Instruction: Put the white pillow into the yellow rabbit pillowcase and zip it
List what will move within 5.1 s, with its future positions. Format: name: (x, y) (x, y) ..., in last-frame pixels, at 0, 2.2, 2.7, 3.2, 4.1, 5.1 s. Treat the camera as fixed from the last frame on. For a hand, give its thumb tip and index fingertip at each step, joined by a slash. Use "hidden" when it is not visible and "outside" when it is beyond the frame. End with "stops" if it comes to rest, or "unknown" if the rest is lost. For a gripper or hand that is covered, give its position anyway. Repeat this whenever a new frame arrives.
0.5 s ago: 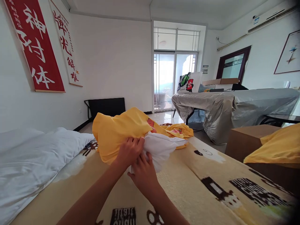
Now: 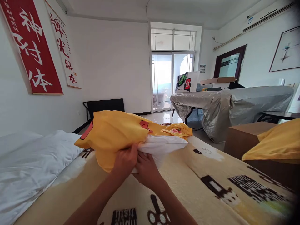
white pillow: (157, 149) hidden (134, 161) (132, 165) (143, 164) (145, 183)
yellow rabbit pillowcase: (117, 133) (156, 149) (130, 136) (114, 143) (113, 147) (136, 153)
left hand: (136, 150)/(137, 154) (114, 169)/(120, 156) (100, 154)/(101, 157) (98, 163)/(99, 164) (106, 172)/(110, 177) (113, 177)/(114, 180)

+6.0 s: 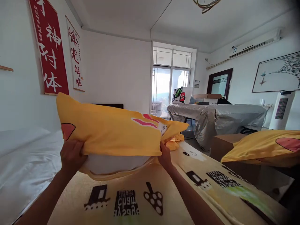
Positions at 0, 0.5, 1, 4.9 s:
white pillow: (117, 164) (108, 203) hidden hidden
yellow rabbit pillowcase: (117, 131) (112, 167) (114, 181) (139, 153)
left hand: (82, 148)/(84, 149) (58, 175)/(65, 158) (55, 178)/(57, 181) (101, 166)/(107, 153)
right hand: (159, 151)/(155, 148) (165, 155)/(161, 153) (177, 149)/(168, 142) unknown

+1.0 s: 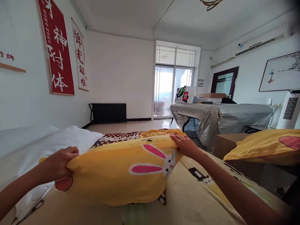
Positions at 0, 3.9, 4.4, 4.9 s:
white pillow: hidden hidden (137, 161) (125, 149)
yellow rabbit pillowcase: (122, 172) (144, 148) (142, 140) (135, 126)
left hand: (71, 167)/(73, 170) (111, 158)/(115, 147) (125, 121)/(125, 123) (94, 109)/(89, 110)

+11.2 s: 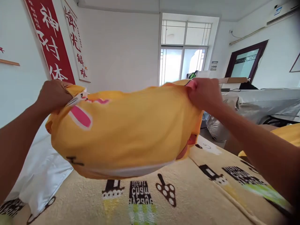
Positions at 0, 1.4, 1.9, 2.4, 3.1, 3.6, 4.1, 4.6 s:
white pillow: (131, 171) (147, 176) (151, 148) (153, 149) (144, 139) (131, 148) (131, 151) (136, 140)
yellow rabbit pillowcase: (129, 130) (146, 155) (143, 162) (146, 168) (131, 170) (136, 170) (132, 176) (137, 172)
left hand: (70, 98)/(67, 93) (81, 126)/(81, 126) (120, 149)/(125, 145) (120, 144)/(111, 148) (118, 128)/(104, 136) (108, 141)/(97, 149) (101, 147)/(98, 152) (96, 138)/(89, 147)

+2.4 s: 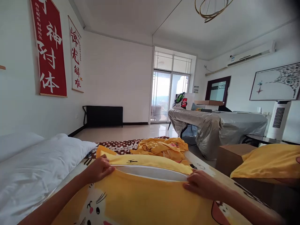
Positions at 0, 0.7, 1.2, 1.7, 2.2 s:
white pillow: (150, 173) (142, 162) (125, 172) (125, 175) (132, 162)
yellow rabbit pillowcase: (143, 200) (126, 205) (131, 203) (125, 213) (132, 206)
left hand: (114, 167)/(102, 173) (115, 149)/(98, 159) (100, 164)/(85, 175) (89, 171)/(84, 178) (86, 160)/(75, 172)
right hand: (185, 181)/(195, 189) (149, 169)/(158, 177) (154, 170)/(163, 173) (166, 168)/(161, 166) (168, 154)/(165, 151)

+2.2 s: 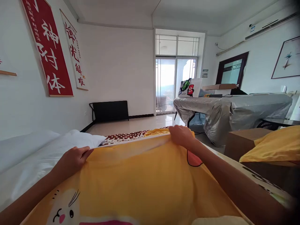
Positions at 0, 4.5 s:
white pillow: (136, 149) (141, 174)
yellow rabbit pillowcase: (138, 184) (126, 165)
left hand: (94, 148)/(86, 159) (174, 182)/(171, 186)
right hand: (170, 140)/(167, 138) (165, 157)/(160, 156)

